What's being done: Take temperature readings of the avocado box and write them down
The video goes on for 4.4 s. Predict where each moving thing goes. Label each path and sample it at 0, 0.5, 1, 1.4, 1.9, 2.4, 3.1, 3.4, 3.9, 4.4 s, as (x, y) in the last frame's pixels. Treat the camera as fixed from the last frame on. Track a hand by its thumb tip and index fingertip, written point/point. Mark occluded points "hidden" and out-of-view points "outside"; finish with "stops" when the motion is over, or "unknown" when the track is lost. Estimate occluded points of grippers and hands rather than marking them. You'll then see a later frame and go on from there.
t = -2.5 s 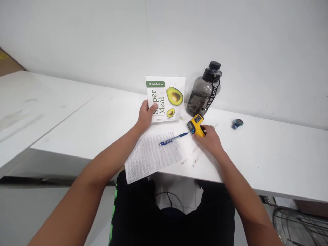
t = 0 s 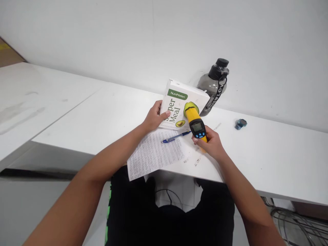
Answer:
white avocado Super Meal box: (182, 106) (182, 106) (169, 97) (167, 96) stops
yellow infrared thermometer: (197, 126) (197, 127) (225, 119) (233, 118) (232, 119) (232, 118) (229, 119) (227, 120) (230, 120) (231, 121)
left hand: (170, 112)/(166, 103) (170, 111)/(166, 103) (165, 106)/(153, 98) (168, 110)/(154, 100) stops
right hand: (191, 139)/(193, 131) (191, 139)/(193, 132) (203, 124)/(207, 123) (207, 123)/(211, 124) (207, 124)/(210, 125) (207, 124)/(211, 125) (205, 125)/(208, 127) (202, 126)/(207, 127) (203, 125)/(211, 125) (203, 125)/(211, 125)

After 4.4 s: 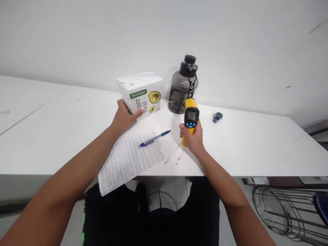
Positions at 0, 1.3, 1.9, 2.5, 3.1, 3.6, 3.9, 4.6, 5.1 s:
yellow infrared thermometer: (191, 120) (191, 119) (190, 120) (184, 121) (180, 125) (184, 127) stops
blue pen: (155, 139) (155, 139) (155, 139) (155, 139) (155, 139) (155, 139) (155, 139) (161, 151) (178, 152)
handwritten paper sheet: (131, 159) (131, 159) (131, 159) (131, 159) (131, 159) (131, 159) (131, 159) (135, 148) (144, 148)
left hand: (143, 113)/(129, 102) (144, 113)/(130, 103) (143, 112)/(129, 103) (144, 112)/(130, 103) (144, 112)/(131, 101) (145, 112)/(131, 102) (146, 112)/(132, 102) (143, 108)/(131, 103) (148, 108)/(133, 102)
right hand: (178, 124)/(187, 123) (179, 124)/(189, 121) (178, 124)/(188, 122) (175, 126)/(182, 120) (176, 132)/(183, 124) (170, 134)/(168, 127) (165, 137)/(163, 136) (152, 154)/(157, 144) (161, 142)/(161, 141)

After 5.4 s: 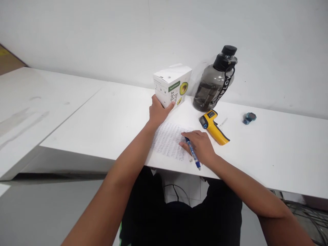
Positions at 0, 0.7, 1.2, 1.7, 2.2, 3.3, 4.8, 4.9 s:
white avocado Super Meal box: (172, 87) (172, 86) (173, 86) (173, 86) (173, 86) (172, 85) (174, 93) (176, 93)
yellow infrared thermometer: (213, 126) (213, 126) (213, 126) (213, 126) (213, 126) (213, 126) (206, 121) (208, 120)
blue pen: (193, 153) (213, 151) (209, 142) (207, 143) (208, 142) (208, 141) (192, 141) (192, 141)
left hand: (174, 103)/(160, 97) (173, 104)/(161, 97) (174, 104)/(161, 95) (175, 104)/(162, 94) (175, 103)/(162, 94) (175, 103)/(162, 93) (168, 96)/(162, 92) (169, 97)/(163, 93)
right hand: (181, 141)/(180, 136) (189, 137)/(186, 138) (185, 138)/(195, 149) (184, 139)/(196, 149) (185, 139)/(196, 149) (185, 139)/(199, 148) (202, 129)/(202, 121) (204, 132)/(203, 125)

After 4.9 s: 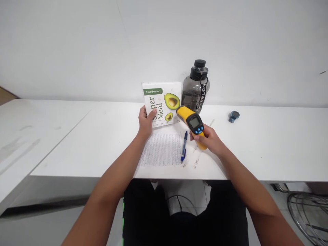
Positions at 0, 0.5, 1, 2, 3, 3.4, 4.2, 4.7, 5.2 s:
white avocado Super Meal box: (162, 105) (174, 110) (174, 110) (162, 105) (157, 101) stops
yellow infrared thermometer: (194, 125) (193, 123) (194, 123) (204, 120) (211, 116) (212, 116) (204, 115) (199, 125) (196, 130)
left hand: (155, 109)/(151, 106) (165, 116)/(158, 108) (165, 118)/(157, 108) (160, 112)/(147, 106) (162, 116)/(146, 109) stops
right hand: (190, 136)/(190, 130) (188, 133)/(190, 128) (188, 134)/(190, 129) (192, 126)/(198, 121) (196, 122)/(202, 119) (196, 122)/(203, 119) (194, 129)/(201, 111) (196, 134)/(199, 127) (190, 137)/(182, 137)

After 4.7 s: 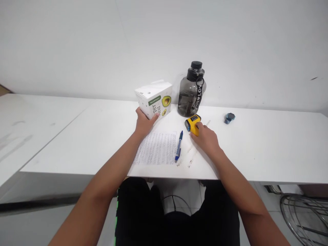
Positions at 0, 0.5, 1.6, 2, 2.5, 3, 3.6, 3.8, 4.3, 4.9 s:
blue pen: (179, 146) (177, 147) (186, 146) (186, 146) (186, 145) (186, 146) (187, 145) (195, 140) (173, 146) (163, 140)
right hand: (192, 134)/(195, 127) (185, 137)/(178, 137) (170, 146)/(182, 153) (170, 146)/(183, 152) (171, 146)/(183, 152) (170, 145)/(184, 151) (172, 145)/(182, 153) (176, 137)/(179, 145) (180, 138)/(174, 133) (183, 133)/(180, 129)

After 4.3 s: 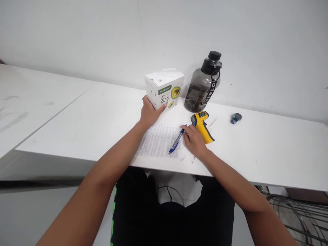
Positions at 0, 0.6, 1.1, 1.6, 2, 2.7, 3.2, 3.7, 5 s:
white avocado Super Meal box: (165, 90) (163, 91) (161, 93) (157, 90) (162, 85) (170, 88) (175, 91) (177, 90) (178, 89)
yellow infrared thermometer: (201, 126) (201, 126) (202, 121) (196, 123) (188, 125) (187, 123) (185, 127) (183, 129) (179, 130)
blue pen: (177, 140) (168, 132) stops
left hand: (165, 106)/(151, 97) (165, 104)/(150, 98) (162, 102)/(149, 98) (149, 91)/(146, 95) (156, 95)/(152, 95) (162, 105)/(155, 96) (164, 109)/(156, 97) (165, 111)/(157, 96) (166, 111)/(158, 94)
right hand: (185, 133)/(179, 127) (189, 128)/(185, 124) (195, 127)/(202, 123) (190, 132)/(191, 124) (184, 132)/(182, 125) (184, 138)/(181, 126) (185, 142)/(180, 128) (184, 145)/(178, 129) (183, 147)/(179, 124)

